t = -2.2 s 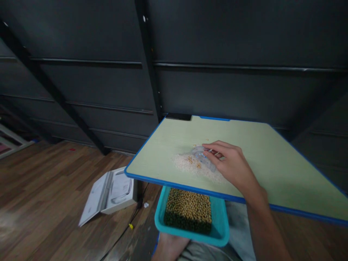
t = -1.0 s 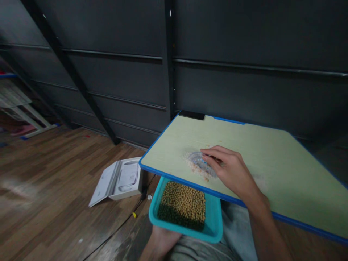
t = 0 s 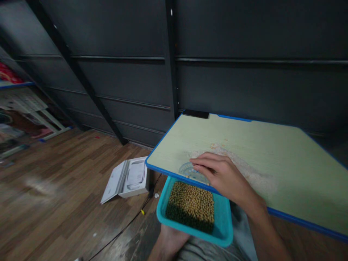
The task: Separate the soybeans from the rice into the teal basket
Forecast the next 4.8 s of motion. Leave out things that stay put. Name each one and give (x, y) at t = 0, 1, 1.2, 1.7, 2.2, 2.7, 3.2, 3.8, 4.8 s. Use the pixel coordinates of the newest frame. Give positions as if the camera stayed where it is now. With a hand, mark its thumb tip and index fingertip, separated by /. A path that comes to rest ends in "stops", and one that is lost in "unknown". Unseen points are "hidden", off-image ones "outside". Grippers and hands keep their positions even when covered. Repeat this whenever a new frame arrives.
clear plastic protractor: (192, 171) (199, 175) (201, 172) (210, 161) (203, 160) (199, 165) (195, 172) (206, 159) (202, 163)
teal basket of soybeans: (195, 209) (198, 212) (200, 213) (200, 214) (194, 208) stops
left hand: (179, 201)/(185, 187) (179, 206)/(186, 199) (180, 211)/(186, 196) (186, 212)/(188, 193) (178, 196)/(190, 187) (179, 201)/(186, 188) (180, 202)/(186, 188) (180, 198)/(190, 187) (179, 197)/(189, 185)
right hand: (197, 168)/(188, 164) (204, 172)/(195, 168) (205, 169)/(197, 165) (218, 158)/(209, 155) (208, 156)/(199, 154) (204, 162)/(195, 159) (200, 169)/(191, 166) (212, 157)/(204, 153) (206, 160)/(198, 157)

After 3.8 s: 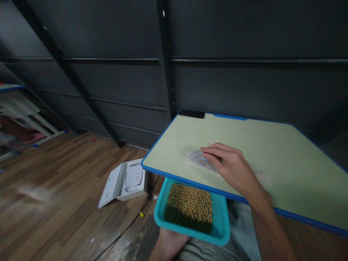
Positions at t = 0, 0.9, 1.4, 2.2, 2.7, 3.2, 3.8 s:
clear plastic protractor: (201, 159) (197, 162) (192, 167) (194, 169) (196, 174) (197, 168) (203, 156)
left hand: (177, 199)/(187, 187) (176, 197)/(186, 185) (178, 201)/(184, 188) (180, 198)/(189, 185) (180, 206)/(186, 191) (178, 203)/(187, 191) (176, 197)/(189, 190)
right hand: (207, 156)/(199, 152) (201, 159)/(193, 156) (197, 165)/(188, 162) (200, 166)/(191, 163) (204, 169)/(194, 165) (202, 164)/(193, 162) (208, 153)/(201, 150)

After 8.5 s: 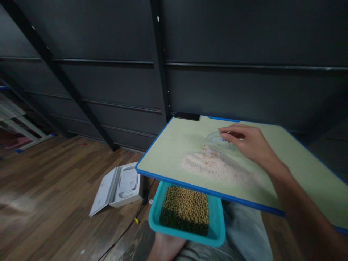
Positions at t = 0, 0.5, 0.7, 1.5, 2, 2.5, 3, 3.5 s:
clear plastic protractor: (220, 141) (217, 133) (211, 138) (206, 146) (206, 148) (204, 154) (206, 136) (206, 138)
left hand: (172, 205)/(177, 191) (166, 208)/(172, 194) (164, 205)/(172, 192) (163, 202)/(174, 189) (167, 203)/(175, 191) (171, 209)/(176, 195) (168, 200)/(178, 191) unknown
right hand: (222, 136)/(218, 133) (214, 130)/(214, 129) (210, 134)/(208, 133) (206, 143)/(204, 142) (206, 144)/(203, 143) (205, 148)/(200, 149) (206, 131)/(203, 131) (207, 134)/(205, 133)

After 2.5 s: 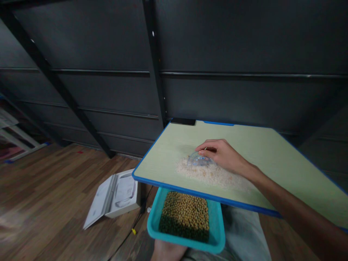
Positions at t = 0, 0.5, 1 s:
clear plastic protractor: (200, 158) (201, 141) (202, 142)
left hand: (169, 216)/(174, 201) (166, 206)/(176, 197) unknown
right hand: (201, 153)/(196, 154) (201, 136)/(198, 136) (203, 139)/(201, 138)

